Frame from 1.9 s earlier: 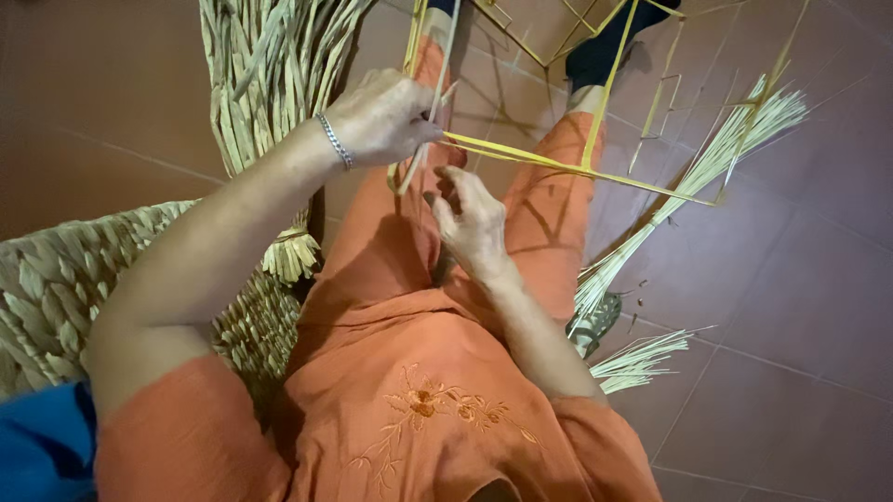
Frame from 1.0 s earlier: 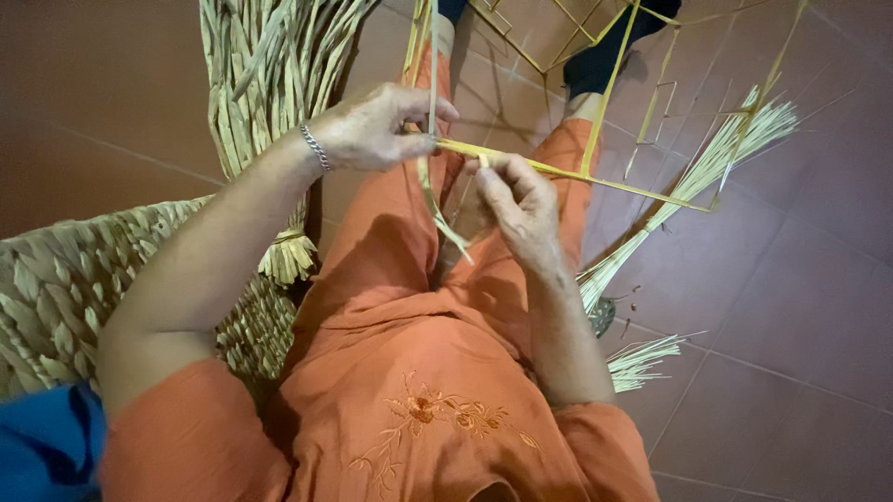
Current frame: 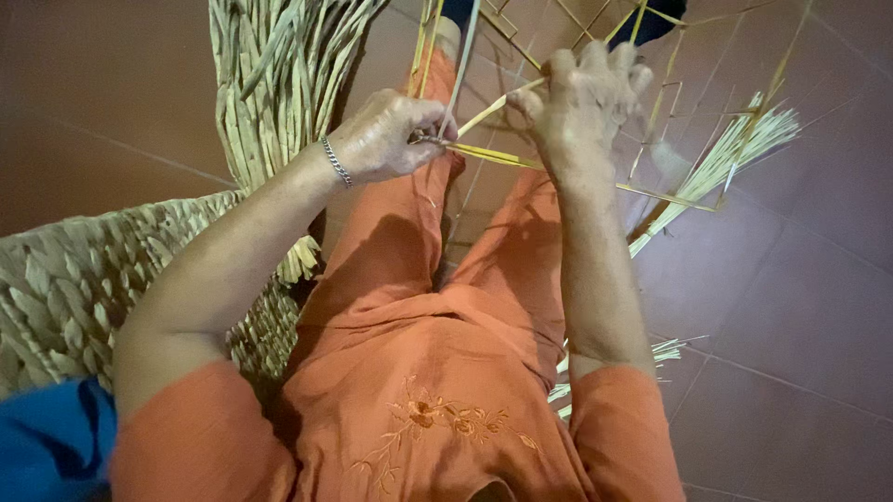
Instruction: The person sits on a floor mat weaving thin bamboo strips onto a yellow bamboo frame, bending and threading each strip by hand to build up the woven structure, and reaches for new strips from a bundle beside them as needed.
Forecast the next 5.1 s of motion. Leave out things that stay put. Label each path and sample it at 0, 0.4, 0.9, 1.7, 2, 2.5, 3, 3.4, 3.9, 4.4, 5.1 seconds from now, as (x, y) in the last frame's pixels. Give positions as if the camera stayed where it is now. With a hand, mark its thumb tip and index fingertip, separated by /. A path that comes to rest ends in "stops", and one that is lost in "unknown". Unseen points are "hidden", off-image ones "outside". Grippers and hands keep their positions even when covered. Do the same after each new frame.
yellow box-shaped frame: (600, 98) (600, 99) (601, 97) (599, 96) (600, 98) (595, 93) (604, 88) (613, 95) (590, 81) (596, 80) (596, 92)
wide flat dried strand: (558, 84) (540, 144) (524, 129) (476, 206) (479, 209) (525, 116) (507, 86) (492, 149) (476, 206) (476, 198) (466, 224)
thin pale bamboo strip: (455, 86) (458, 90) (451, 80) (449, 81) (449, 82) (453, 75) (466, 72) (465, 63) (422, 39) (440, 34) (420, 26)
left hand: (439, 148)/(449, 135) (438, 151)/(442, 148) (452, 153)/(461, 117) (450, 149)/(457, 135) (448, 150)/(462, 120) (453, 165)/(456, 132) (460, 142)/(467, 137) (468, 126)/(465, 137) (445, 122)/(451, 90) (458, 105)/(461, 84) (446, 134)/(445, 119)
right hand: (515, 92)/(546, 73) (457, 193)/(468, 174) (534, 128)/(554, 135) (451, 206)/(461, 185) (439, 206)/(438, 184) (518, 113)/(541, 120) (476, 133)/(492, 121) (477, 168)/(483, 149) (486, 185)/(497, 186) (597, 110)/(603, 125) (593, 139)/(587, 129)

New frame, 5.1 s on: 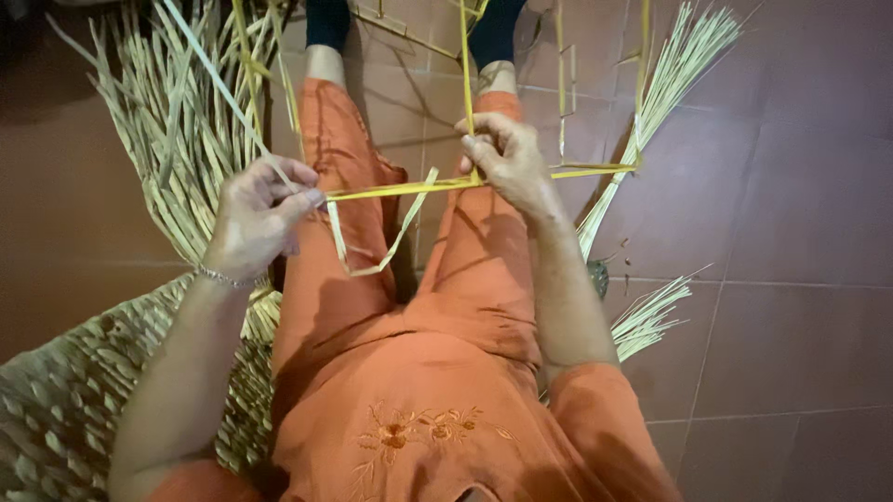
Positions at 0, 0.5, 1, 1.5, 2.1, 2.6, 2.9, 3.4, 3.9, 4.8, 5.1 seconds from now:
yellow box-shaped frame: (463, 95) (443, 101) (443, 99) (444, 102) (458, 109) stops
wide flat dried strand: (374, 268) (372, 254) (398, 230) (391, 201) (391, 201) (391, 201) (391, 201) (391, 201) (391, 201) (356, 191) (370, 205)
long tied bundle of thin bamboo strips: (635, 146) (635, 146) (636, 190) (642, 192) (643, 225) (648, 187) (681, 158) (652, 151) (580, 163) stops
thin pale bamboo strip: (234, 109) (215, 69) (264, 126) (305, 173) (277, 152) stops
thin pale bamboo strip: hidden hidden hidden hidden hidden (526, 186) (471, 178) (292, 189) (424, 158) (120, 239) (258, 196)
left hand: (314, 193)/(309, 179) (305, 188)/(300, 173) (304, 173)/(301, 157) (321, 185)/(293, 142) (517, 285)/(527, 254) (380, 282)/(387, 268) (219, 330)/(230, 317) (303, 278)/(310, 268) (415, 289)/(415, 286) (189, 245)/(183, 245) (241, 149)/(236, 146)
right hand: (470, 143)/(463, 135) (501, 140)/(527, 118) (607, 198)/(638, 187) (634, 187)/(632, 183) (637, 231)/(642, 219) (652, 176)/(653, 168) (692, 136)/(701, 121) (632, 194)/(645, 178) (421, 258)/(414, 234) (354, 223)/(348, 185) (350, 230)/(349, 211)

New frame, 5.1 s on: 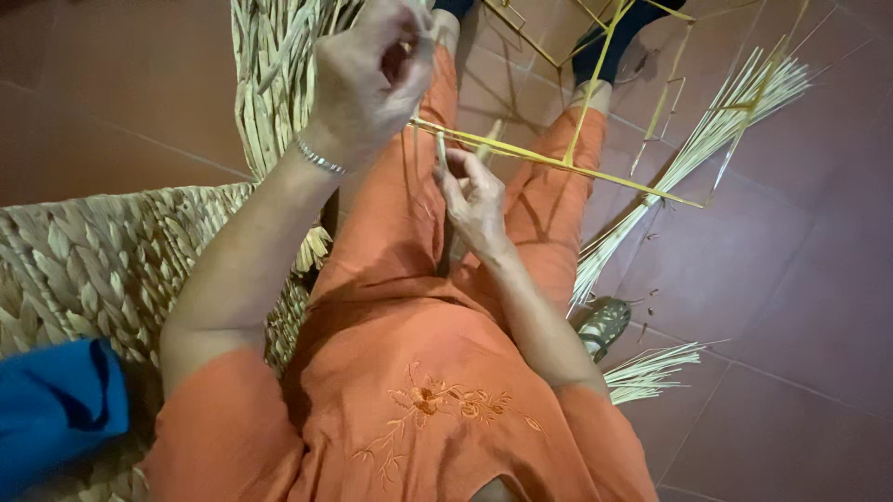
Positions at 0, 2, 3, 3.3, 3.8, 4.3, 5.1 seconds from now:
yellow box-shaped frame: (579, 86) (581, 143) (585, 124) (586, 122) (585, 119) (581, 116) (583, 112)
wide flat dried strand: (458, 160) hidden (477, 165) (488, 169) (481, 179) (521, 138) (536, 161)
thin pale bamboo strip: (412, 91) (449, 113) (450, 109) (444, 105) (460, 102) stops
left hand: (417, 38)/(417, 33) (439, 124)/(438, 119) (452, 131)/(457, 120) (451, 117)/(441, 129) (453, 137)/(472, 117) (449, 143)/(453, 115) (447, 146)/(456, 138)

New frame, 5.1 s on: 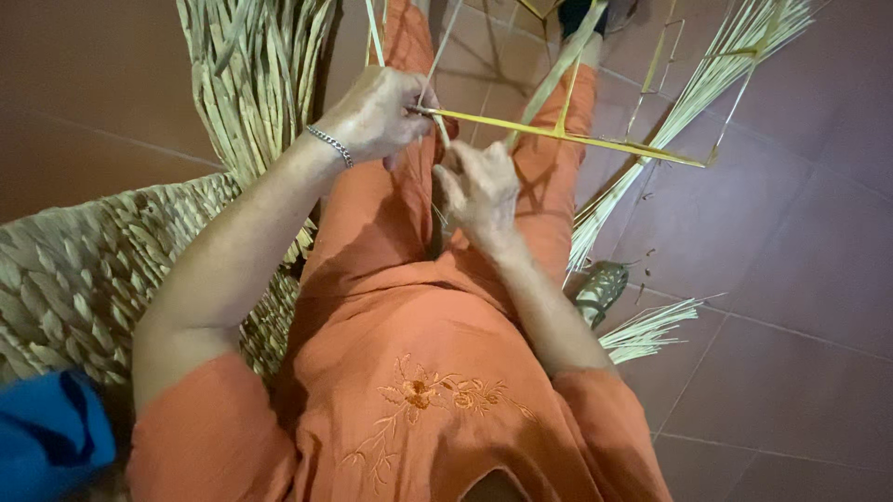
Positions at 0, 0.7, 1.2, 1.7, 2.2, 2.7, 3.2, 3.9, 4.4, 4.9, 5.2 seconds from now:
yellow box-shaped frame: (567, 70) (572, 65) (567, 71) (556, 93) (528, 104) (530, 107) (525, 107) (554, 111) (559, 86) stops
wide flat dried strand: (519, 128) (592, 68) (494, 131) (437, 169) (445, 181) (462, 170) (458, 166) (461, 157) stops
thin pale bamboo strip: (378, 50) (378, 50) (378, 50) (378, 50) (418, 59) (428, 75) (425, 83) (415, 104) stops
thin pale bamboo strip: (433, 70) (433, 54) (468, 57) (412, 76) (419, 69) (418, 88) (406, 88) (423, 85) stops
thin pale bamboo strip: hidden hidden hidden hidden hidden (598, 282) (571, 310) (749, 363) (631, 277) (509, 224) (504, 169)
left hand: (421, 121)/(430, 111) (432, 123)/(446, 99) (425, 121)/(436, 110) (427, 127)/(443, 118) (440, 127)/(450, 123) (451, 132)/(455, 126) (442, 133)/(447, 130) (499, 158)/(545, 131) (662, 268)/(685, 232) (499, 215)/(499, 218) (444, 166)/(463, 154)
right hand: (439, 169)/(447, 151) (505, 53)/(541, 41) (443, 162)/(452, 160) (449, 184)/(450, 181) (634, 222)/(633, 220) (608, 248)/(607, 256) (542, 391)/(550, 381) (649, 407)/(657, 402) (555, 344)/(561, 335) (655, 293)/(693, 276) (583, 280)/(586, 264)

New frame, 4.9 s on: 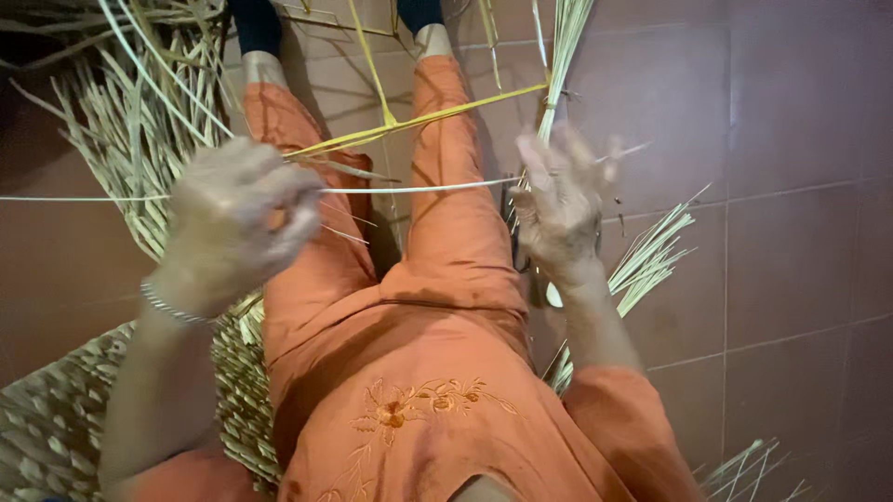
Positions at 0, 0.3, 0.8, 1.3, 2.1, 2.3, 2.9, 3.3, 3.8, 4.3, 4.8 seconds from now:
yellow box-shaped frame: (374, 67) (374, 67) (374, 67) (374, 67) (387, 90) (391, 93) (384, 76) (387, 74) (382, 69) (378, 63) (377, 57)
wide flat dried strand: (342, 167) (342, 167) (342, 167) (327, 171) (345, 156) (385, 181) (280, 88) (282, 86) (282, 178) (302, 179) (314, 169)
thin pale bamboo strip: (321, 191) (336, 153) (114, 163) (210, 114) (270, 131) (274, 135) (275, 125) (288, 140) (276, 133) (283, 137) (268, 120)
left hand: (305, 187)/(308, 190) (196, 165)/(191, 146) (151, 154)/(167, 145) (150, 61)/(160, 68) (267, 127)/(268, 126) (262, 119)/(265, 130) (280, 131)/(277, 111) (286, 141)/(287, 135) (284, 143)/(283, 134) (276, 136)/(275, 135) (282, 144)/(284, 120)
right hand: (513, 191)/(526, 156) (465, 214)/(457, 199) (361, 190)/(346, 185) (329, 182)/(330, 170) (336, 157)/(346, 161) (331, 139)/(333, 150) (319, 65)/(297, 96) (316, 174)/(315, 162) (303, 170)/(306, 166) (292, 171)/(287, 178) (316, 180)/(315, 178)

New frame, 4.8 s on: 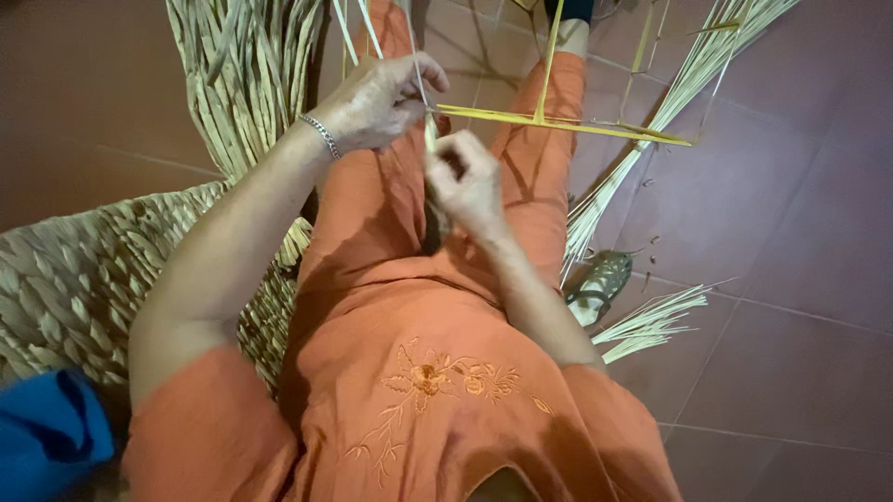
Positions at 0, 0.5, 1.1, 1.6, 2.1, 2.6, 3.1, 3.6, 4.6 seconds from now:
yellow box-shaped frame: (544, 61) (541, 55) (548, 48) (546, 49) (557, 48) (553, 65) (559, 114) (607, 129) (595, 136)
wide flat dried strand: (433, 142) (482, 105) (514, 76) (488, 128) (488, 90) (453, 155) (478, 166) (517, 167) (507, 171)
thin pale bamboo strip: (349, 45) (349, 45) (349, 45) (349, 45) (349, 45) (349, 45) (349, 45) (367, 69) (361, 75)
thin pale bamboo strip: (374, 39) (374, 39) (374, 39) (374, 39) (374, 39) (374, 39) (374, 39) (381, 62) (374, 64)
thin pale bamboo strip: (420, 81) (429, 78) (451, 62) (429, 70) (543, 34) (429, 104) (445, 164) (477, 162) (466, 171)
thin pale bamboo strip: hidden hidden hidden hidden hidden hidden hidden (599, 255) (592, 280)
left hand: (422, 110)/(434, 87) (431, 112)/(433, 80) (425, 109)/(435, 103) (435, 109)/(444, 69) (444, 107)/(456, 101) (408, 95)/(414, 63) (452, 119)/(464, 123) (483, 130)/(494, 128) (474, 136)/(483, 134)
right hand: (433, 156)/(434, 154) (488, 106)/(496, 108) (463, 116)/(472, 108) (489, 128)/(494, 126) (500, 78)/(514, 63) (447, 164)/(456, 169) (582, 204)/(581, 199) (605, 251)/(606, 257) (582, 285)/(582, 280)

